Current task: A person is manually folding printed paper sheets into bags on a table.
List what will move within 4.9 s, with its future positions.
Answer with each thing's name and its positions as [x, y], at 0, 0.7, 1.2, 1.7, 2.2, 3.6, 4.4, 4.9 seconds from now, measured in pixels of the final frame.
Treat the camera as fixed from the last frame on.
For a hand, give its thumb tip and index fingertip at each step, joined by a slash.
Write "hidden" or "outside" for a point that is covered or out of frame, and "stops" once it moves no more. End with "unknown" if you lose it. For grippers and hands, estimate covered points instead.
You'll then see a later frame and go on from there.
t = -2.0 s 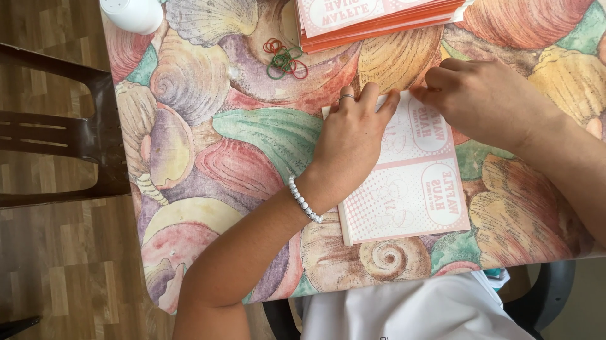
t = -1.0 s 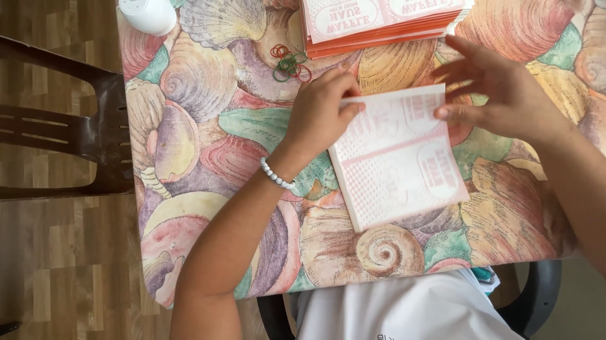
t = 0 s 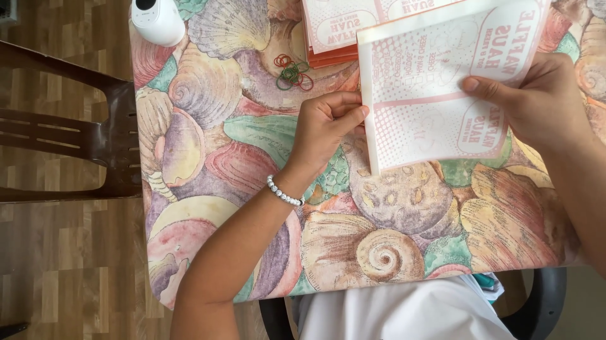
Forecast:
orange and white printed Waffle Haus paper sheet: [440, 94] [441, 114] [402, 145] [443, 127] [443, 131] [428, 143] [429, 165] [422, 135]
left hand: [368, 111]/[371, 101] [360, 92]/[364, 99] [388, 121]/[401, 101] [397, 122]/[398, 105] [394, 126]/[395, 108] [386, 132]/[384, 128] [400, 124]/[401, 119] [373, 106]/[374, 103]
right hand: [466, 85]/[472, 73] [480, 99]/[472, 88] [450, 154]/[427, 57] [437, 120]/[448, 104] [435, 134]/[448, 106] [467, 140]/[479, 116] [488, 126]/[508, 118] [412, 108]/[432, 83]

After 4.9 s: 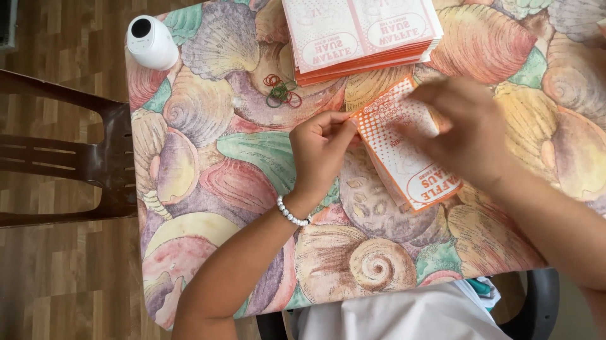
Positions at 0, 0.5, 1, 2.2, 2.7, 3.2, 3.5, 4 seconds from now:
orange and white printed Waffle Haus paper sheet: [402, 146] [390, 114] [405, 134] [406, 134] [408, 134] [404, 138] [397, 141] [412, 136]
left hand: [355, 121]/[357, 118] [340, 126]/[340, 110] [374, 175]/[372, 155] [379, 173]/[380, 130] [378, 174]/[378, 129] [379, 175]/[374, 127] [380, 174]/[374, 127] [366, 133]/[358, 118]
right hand: [391, 122]/[407, 98] [366, 142]/[376, 146] [396, 180]/[399, 175] [429, 145]/[409, 127] [468, 96]/[482, 121] [456, 175]/[445, 167] [411, 142]/[393, 116] [453, 118]/[436, 103]

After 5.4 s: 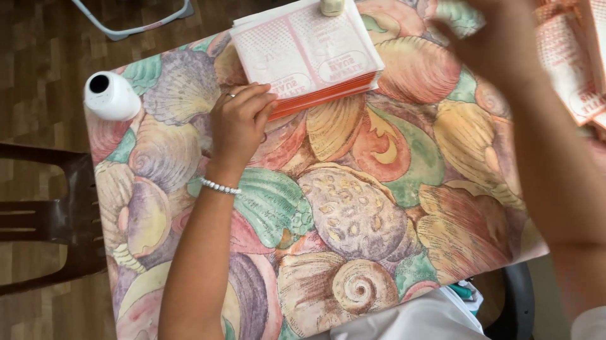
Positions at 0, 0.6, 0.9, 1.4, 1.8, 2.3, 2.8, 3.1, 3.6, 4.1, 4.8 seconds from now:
orange and white printed Waffle Haus paper sheet: [305, 51] [298, 46] [298, 44] [298, 45] [297, 45] [289, 80] [277, 87] [277, 94] [314, 116] [313, 118] [320, 116]
left hand: [275, 101]/[275, 96] [266, 90]/[241, 79] [272, 107]/[262, 90] [268, 96]/[271, 94] [267, 88]/[266, 86] [199, 71]/[231, 74] [215, 89]/[216, 98] [213, 102]/[210, 87] [245, 135]/[238, 113] [245, 137]/[246, 125] [250, 133]/[248, 124]
right hand: [396, 37]/[401, 11] [288, 86]/[290, 85] [287, 67]/[289, 69] [288, 75]/[292, 77] [287, 92]/[288, 88] [273, 134]/[269, 116] [328, 1]/[328, 3] [351, 62]/outside [358, 120]/[362, 99] [369, 112]/[381, 64] [370, 115]/[379, 66]

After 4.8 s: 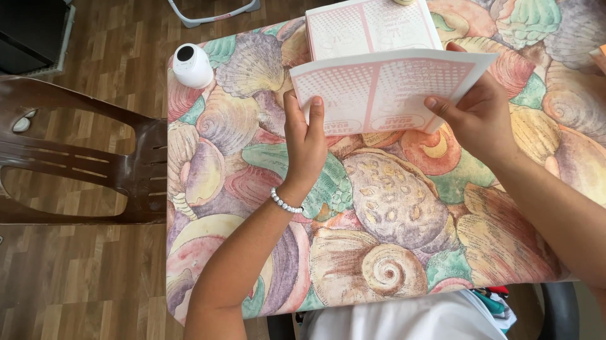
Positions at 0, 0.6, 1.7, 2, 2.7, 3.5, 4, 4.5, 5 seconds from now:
orange and white printed Waffle Haus paper sheet: [381, 94] [384, 94] [388, 90] [386, 91] [389, 87] [390, 87] [385, 87] [386, 92] [377, 93]
left hand: [316, 100]/[314, 93] [317, 99]/[316, 97] [320, 107]/[321, 98] [320, 106]/[321, 103] stops
right hand: [430, 99]/[448, 52] [434, 95]/[449, 53] [427, 100]/[435, 83] [428, 100]/[437, 86] [432, 97]/[435, 78] [432, 98]/[432, 94] [429, 100]/[429, 91] [427, 101]/[427, 95] [376, 78]/[393, 42]

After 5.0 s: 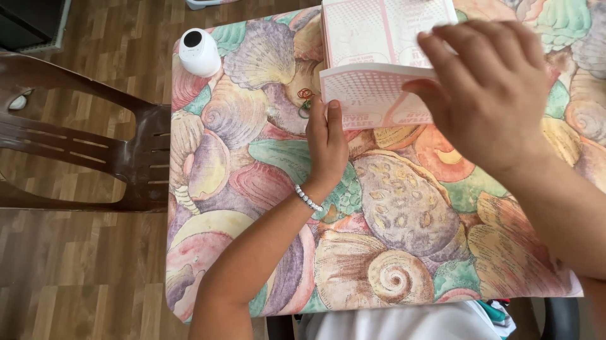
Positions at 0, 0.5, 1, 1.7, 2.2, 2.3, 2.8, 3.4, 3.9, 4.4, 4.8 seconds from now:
orange and white printed Waffle Haus paper sheet: [398, 94] [386, 136] [410, 183] [409, 184] stops
left hand: [333, 104]/[341, 99] [340, 145]/[335, 166] [335, 143]/[340, 134] [336, 148]/[341, 146] [341, 150]/[346, 147] [340, 152]/[344, 150] [350, 154]/[347, 156] [347, 151]/[343, 158] [347, 152]/[343, 157] [355, 166]/[362, 151] [360, 169]/[361, 152]
right hand: [405, 81]/[426, 42] [416, 70]/[422, 80] [384, 135]/[385, 134] [383, 138]/[385, 136] [402, 140]/[382, 141] [402, 141]/[382, 141] [398, 150]/[379, 145] [401, 150]/[369, 146] [398, 150]/[361, 149] [396, 150]/[378, 149] [408, 148]/[405, 146]

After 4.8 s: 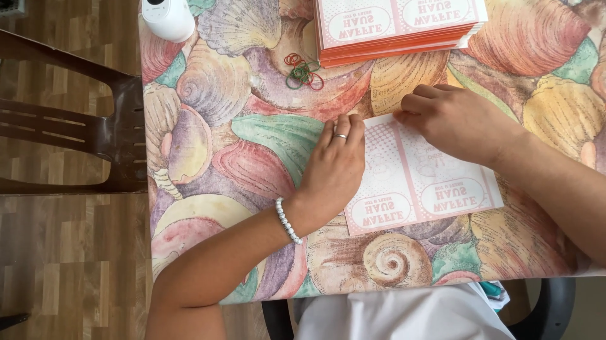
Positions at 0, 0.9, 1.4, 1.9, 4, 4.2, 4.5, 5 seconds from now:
orange and white printed Waffle Haus paper sheet: [412, 167] [411, 167] [410, 168] [410, 170] [426, 104] [406, 101] [381, 110] [423, 173]
left hand: [356, 147]/[357, 127] [365, 148]/[378, 120] [379, 134]/[399, 110] [381, 138]/[396, 111] [367, 116]/[371, 101] [364, 116]/[368, 100] [366, 117]/[369, 104] [330, 140]/[324, 117]
right hand: [411, 122]/[407, 120] [452, 116]/[433, 117] [469, 109]/[455, 114] [434, 117]/[424, 118] unknown

